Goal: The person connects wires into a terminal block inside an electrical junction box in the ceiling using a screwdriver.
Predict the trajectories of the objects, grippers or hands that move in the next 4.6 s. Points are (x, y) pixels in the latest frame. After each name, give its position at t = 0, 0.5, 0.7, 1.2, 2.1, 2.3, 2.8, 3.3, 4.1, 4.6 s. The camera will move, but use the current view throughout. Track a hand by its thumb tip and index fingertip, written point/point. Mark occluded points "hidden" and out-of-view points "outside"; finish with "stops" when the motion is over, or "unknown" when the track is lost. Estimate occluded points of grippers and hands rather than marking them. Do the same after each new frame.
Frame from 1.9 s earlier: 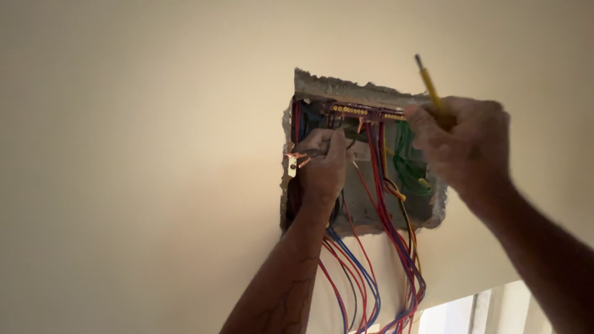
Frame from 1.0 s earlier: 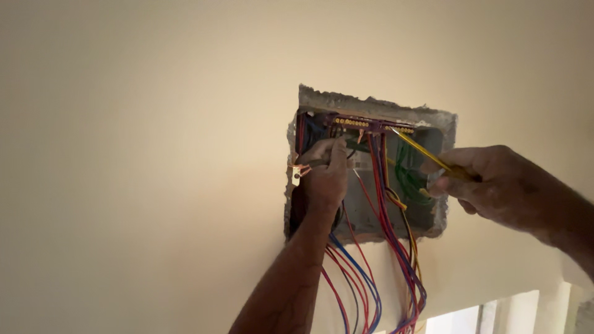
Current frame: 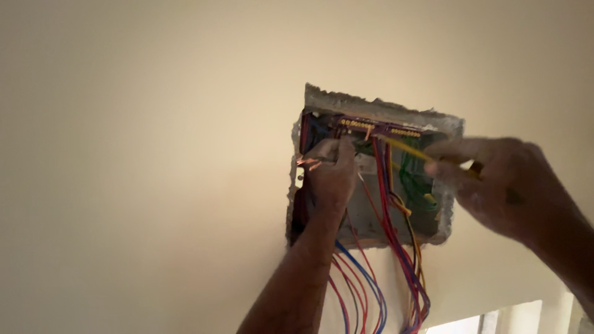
yellow screwdriver: (429, 158) (424, 156) (422, 154) (399, 144) (371, 146) (366, 146) (413, 168) (420, 145) (402, 139) (400, 136)
black wires with stripped copper ends: (319, 161) (321, 155) (319, 157) (322, 155) (317, 157) (318, 159) (327, 161) (333, 160) (329, 165) (328, 161)
left hand: (347, 138)/(349, 150) (348, 135)/(352, 149) (350, 137)/(355, 144) (353, 135)/(359, 147) (348, 137)/(353, 148) (348, 136)/(355, 149) (352, 136)/(358, 143) (354, 137)/(358, 138) (359, 141)/(361, 145) (357, 136)/(364, 139)
right hand: (432, 168)/(434, 165) (411, 162)/(421, 157) (411, 161)/(423, 155) (396, 150)/(400, 142) (378, 153)/(386, 162) (374, 160)/(382, 164) (412, 173)/(414, 171) (408, 154)/(420, 138) (398, 150)/(405, 140) (401, 145)/(409, 139)

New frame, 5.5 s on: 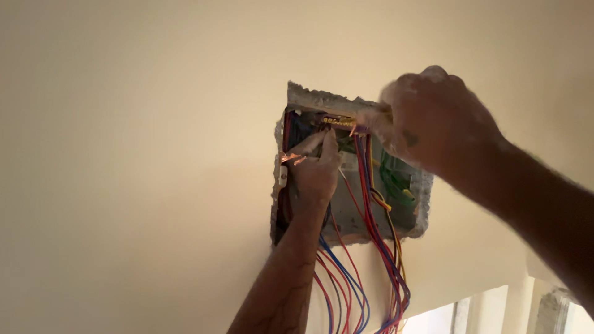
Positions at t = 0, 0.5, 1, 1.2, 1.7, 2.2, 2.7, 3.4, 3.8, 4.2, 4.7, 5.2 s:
yellow screwdriver: (364, 122) (365, 116) (367, 114) (377, 112) (370, 117) (360, 113) (356, 113) (353, 113) (351, 112) (343, 113) (344, 110) (363, 121)
left hand: (334, 133)/(339, 138) (334, 131)/(340, 134) (333, 130)/(339, 131) (334, 128)/(339, 137) (338, 129)/(344, 136) (335, 126)/(340, 129) (331, 128)/(337, 131) (333, 128)/(337, 129) (332, 129)/(335, 131) (328, 130)/(334, 132) (330, 128)/(333, 132) (322, 128)/(325, 133)
right hand: (370, 127)/(402, 122) (369, 125)/(393, 110) (387, 116)/(421, 117) (388, 119)/(398, 89) (390, 128)/(404, 112) (409, 121)/(412, 99) (383, 135)/(401, 115) (401, 122)/(396, 111) (374, 130)/(382, 113) (400, 114)/(394, 99) (380, 124)/(383, 124) (386, 141)/(392, 142)

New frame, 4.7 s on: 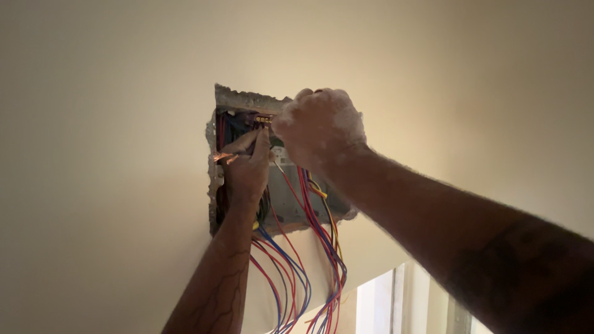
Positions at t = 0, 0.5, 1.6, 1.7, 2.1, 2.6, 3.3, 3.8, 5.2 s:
yellow screwdriver: (269, 119) (289, 127) (311, 119) (302, 130) (320, 128) (310, 187) (304, 186) (308, 181) (334, 139)
black wires with stripped copper ends: (236, 156) (240, 159) (274, 166) (274, 167) (282, 171) (275, 165) stops
left hand: (265, 134)/(270, 137) (259, 134)/(263, 138) (295, 151)/(297, 143) (298, 150)/(297, 145) (304, 160)/(303, 151) (298, 157)/(299, 157) (297, 158)/(298, 153) (293, 159)/(299, 156) (286, 162)/(299, 154)
right hand: (302, 130)/(306, 130) (309, 145)/(316, 145) (303, 151)/(307, 139) (300, 153)/(310, 149) (312, 151)/(318, 157) (314, 161)/(312, 155) (309, 164)/(309, 153) (308, 181)/(314, 157) (308, 158)/(315, 182)

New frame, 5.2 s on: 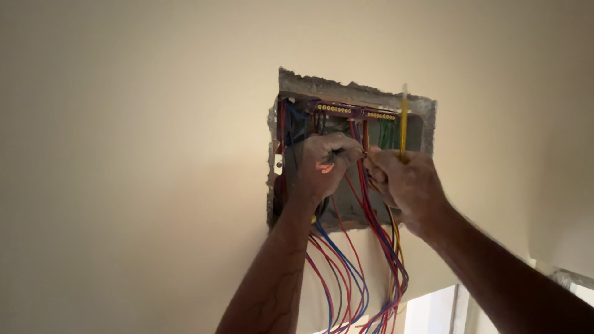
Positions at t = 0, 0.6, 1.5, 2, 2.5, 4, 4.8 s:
yellow screwdriver: (404, 132) (401, 134) (407, 138) (389, 111) (385, 135) (369, 116) (362, 106)
black wires with stripped copper ends: (330, 159) (326, 162) (322, 159) (321, 161) (326, 155) (324, 150) (324, 149)
left hand: (344, 155)/(359, 147) (353, 153)/(354, 153) (351, 152)/(352, 152) (347, 150)/(352, 148) (337, 133)/(334, 130) stops
right hand: (371, 152)/(376, 179) (370, 161)/(368, 166) (371, 143)/(362, 153) (357, 141)/(355, 142) (372, 164)/(403, 173) (367, 129)/(378, 120) (374, 119)/(400, 117)

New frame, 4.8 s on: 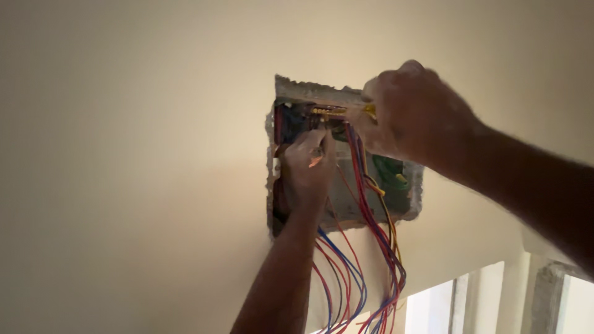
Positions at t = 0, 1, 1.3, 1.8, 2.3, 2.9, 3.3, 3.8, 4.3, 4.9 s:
yellow screwdriver: (355, 109) (360, 110) (360, 109) (355, 108) (370, 105) (363, 108) (362, 112) (365, 112) (361, 117) (357, 116)
black wires with stripped copper ends: (319, 153) (319, 152) (326, 152) (341, 149) (341, 154) (339, 159) (339, 159) (335, 159) (335, 161) (333, 155)
right hand: (368, 121)/(392, 119) (358, 117)/(367, 116) (357, 113)/(375, 111) (355, 105)/(377, 111) (364, 109)/(378, 104) (366, 109)/(372, 108) (362, 120)/(373, 108) (358, 120)/(373, 107) (366, 125)/(378, 124) (366, 128)/(375, 112)

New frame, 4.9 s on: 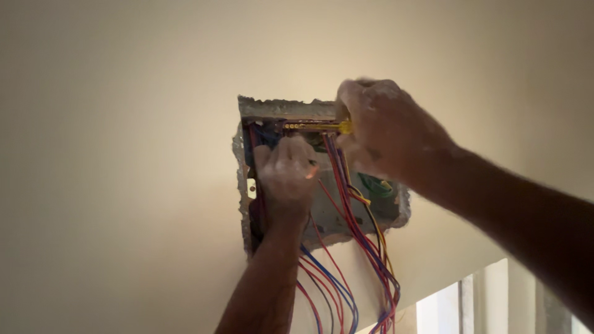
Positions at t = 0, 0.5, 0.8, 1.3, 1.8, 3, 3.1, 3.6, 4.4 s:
yellow screwdriver: (328, 127) (332, 123) (328, 128) (324, 122) (319, 116) (326, 121) (327, 120) (328, 126) (324, 122)
black wires with stripped copper ends: (311, 166) (304, 160) (297, 150) (298, 154) stops
left hand: (308, 149)/(305, 153) (307, 140)/(301, 151) (299, 133)/(295, 149) stops
right hand: (338, 138)/(345, 122) (338, 134)/(348, 105) (337, 141)/(344, 121) (328, 133)/(345, 116) (331, 122)/(352, 110) (335, 133)/(349, 116) (334, 132)/(347, 112) (335, 144)/(340, 117) (329, 135)/(358, 120)

